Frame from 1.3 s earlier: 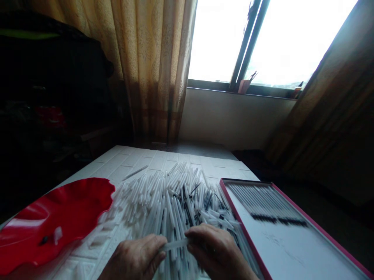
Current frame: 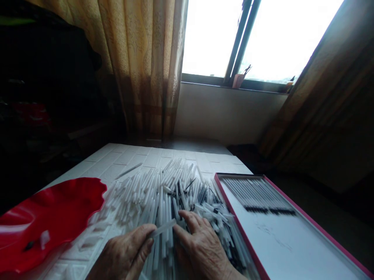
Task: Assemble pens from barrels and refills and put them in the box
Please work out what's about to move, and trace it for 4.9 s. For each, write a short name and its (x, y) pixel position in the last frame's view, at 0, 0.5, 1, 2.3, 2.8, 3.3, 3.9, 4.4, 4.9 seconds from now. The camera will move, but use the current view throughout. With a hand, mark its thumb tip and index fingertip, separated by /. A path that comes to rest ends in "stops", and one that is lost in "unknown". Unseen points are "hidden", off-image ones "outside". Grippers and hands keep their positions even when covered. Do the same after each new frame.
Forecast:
translucent pen barrel: (160, 230) (159, 230) (161, 230) hidden hidden (163, 239) (165, 240) (166, 240) (167, 241)
right hand: (177, 243)/(172, 227) (180, 242)/(180, 236) (178, 230)/(176, 224) (209, 219)/(200, 213) unknown

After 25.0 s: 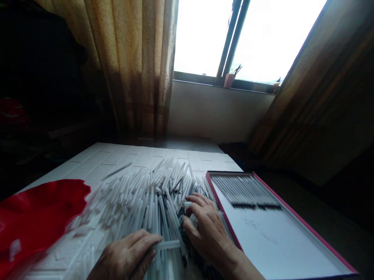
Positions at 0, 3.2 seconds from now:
right hand: (189, 218)/(184, 218) (187, 247)/(178, 247)

